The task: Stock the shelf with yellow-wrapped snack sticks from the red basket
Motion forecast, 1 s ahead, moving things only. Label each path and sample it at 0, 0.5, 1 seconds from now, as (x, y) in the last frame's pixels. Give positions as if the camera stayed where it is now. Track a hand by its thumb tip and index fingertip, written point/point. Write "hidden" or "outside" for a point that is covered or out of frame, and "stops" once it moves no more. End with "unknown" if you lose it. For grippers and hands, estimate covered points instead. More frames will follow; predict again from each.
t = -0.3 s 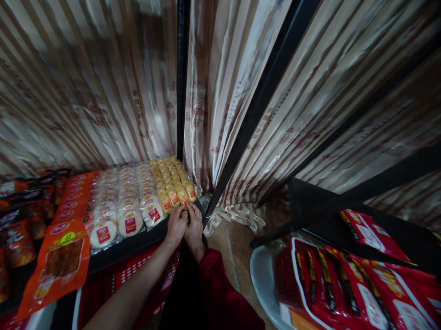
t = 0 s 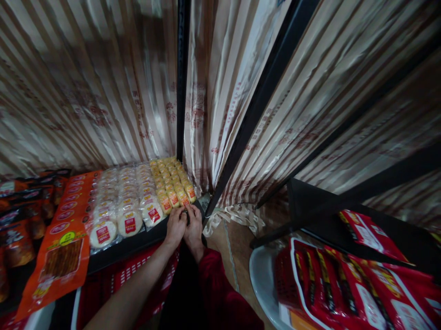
left hand: (183, 214)/(187, 209) (181, 220)/(185, 214) (178, 228)/(183, 227)
right hand: (186, 217)/(186, 205) (186, 221)/(183, 207) (182, 229)/(177, 220)

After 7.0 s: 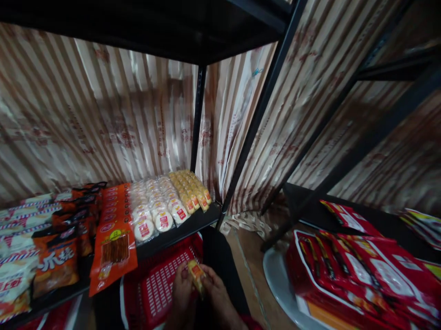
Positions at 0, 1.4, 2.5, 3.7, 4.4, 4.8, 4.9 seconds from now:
yellow-wrapped snack stick: (197, 276) (193, 240) (197, 235) (193, 261) (193, 273) (195, 268) (196, 260)
left hand: (194, 266)/(189, 260) (190, 240)/(186, 236) (195, 232)/(191, 228) (192, 265)/(185, 261) (192, 277)/(185, 284) (198, 272)/(189, 280) (202, 268)/(194, 274)
right hand: (201, 274)/(196, 266) (189, 247)/(189, 236) (196, 241)/(198, 230) (199, 258)/(200, 245) (196, 267)/(196, 255) (195, 261)/(195, 251) (196, 257)/(196, 248)

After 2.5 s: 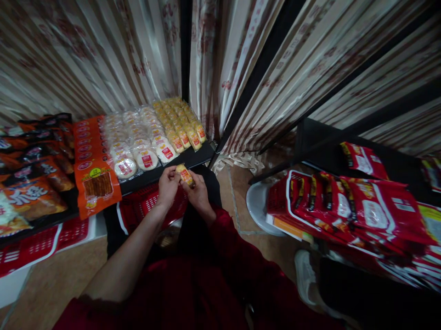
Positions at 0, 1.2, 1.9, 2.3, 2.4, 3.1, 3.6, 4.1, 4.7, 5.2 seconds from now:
yellow-wrapped snack stick: (185, 175) (180, 197) (180, 205) (182, 202) (183, 195) (192, 158) (192, 155) (191, 152) (188, 150) (188, 147)
left hand: (181, 173)/(178, 168) (177, 201)/(172, 197) (179, 207)/(173, 211) (184, 205)/(176, 209) (188, 203)/(181, 205) (196, 165)/(194, 165) (194, 161)/(194, 160) (187, 163)/(189, 156) (186, 162)/(187, 152) (187, 160)/(189, 151)
right hand: (183, 181)/(186, 170) (185, 195)/(188, 183) (181, 203)/(184, 192) (181, 197)/(183, 188) (182, 194)/(185, 185) (194, 162)/(197, 153) (196, 159)/(196, 153) (196, 155)/(195, 150) (195, 152)/(192, 148) (191, 155)/(192, 148)

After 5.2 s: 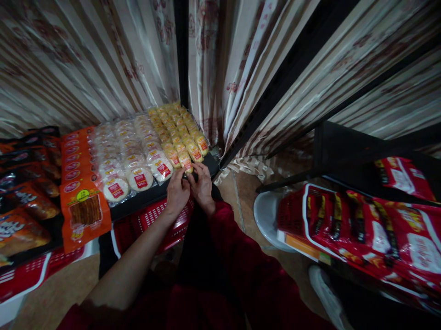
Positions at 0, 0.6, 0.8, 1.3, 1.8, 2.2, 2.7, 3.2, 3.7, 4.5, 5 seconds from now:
left hand: (185, 180)/(187, 169) (185, 187)/(189, 171) (184, 187)/(189, 171) (185, 188)/(190, 172) (184, 189)/(191, 174) (184, 183)/(195, 172) (185, 183)/(194, 170) (189, 184)/(195, 169) stops
right hand: (190, 173)/(192, 165) (189, 174)/(192, 163) (190, 173)/(193, 161) (190, 172)/(192, 166) (191, 171)/(191, 169) (194, 170)/(191, 168) (202, 172)/(197, 165) (199, 150)/(205, 138) (194, 151)/(201, 140) (193, 152)/(201, 139) (186, 153)/(201, 138)

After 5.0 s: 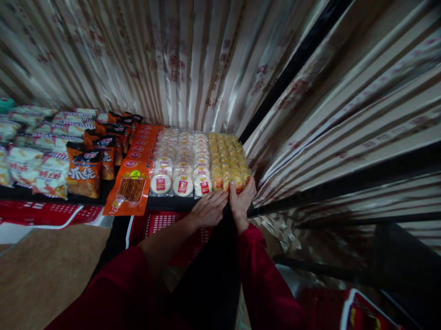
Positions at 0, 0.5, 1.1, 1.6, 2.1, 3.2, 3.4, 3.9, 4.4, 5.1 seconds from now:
left hand: (222, 213)/(229, 199) (220, 212)/(228, 200) (221, 208)/(229, 192) (220, 207)/(230, 191) (222, 206)/(231, 192) (246, 171)/(245, 166) (246, 172)/(245, 167) (246, 174)/(245, 169) (245, 174)/(245, 170) (248, 169)/(249, 167)
right hand: (233, 184)/(251, 177) (240, 185)/(252, 178) (233, 185)/(251, 178) (232, 184)/(252, 178) (229, 184)/(252, 177) (230, 184)/(250, 178) (229, 184)/(250, 178) (240, 186)/(251, 178) stops

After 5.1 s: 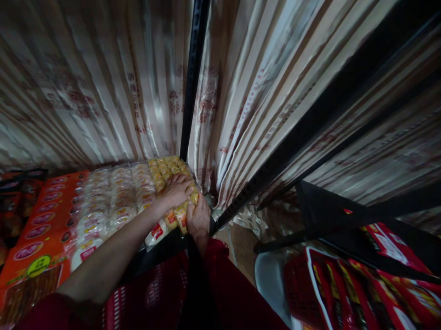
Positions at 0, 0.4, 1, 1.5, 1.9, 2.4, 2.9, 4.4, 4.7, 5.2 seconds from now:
left hand: (192, 186)/(193, 182) (181, 175)/(178, 167) (175, 168)/(172, 161) (176, 168)/(171, 160) (179, 166)/(175, 160) (185, 167)/(183, 161) (175, 170)/(170, 162) (176, 181)/(170, 171) (175, 183)/(170, 173) (188, 185)/(184, 176)

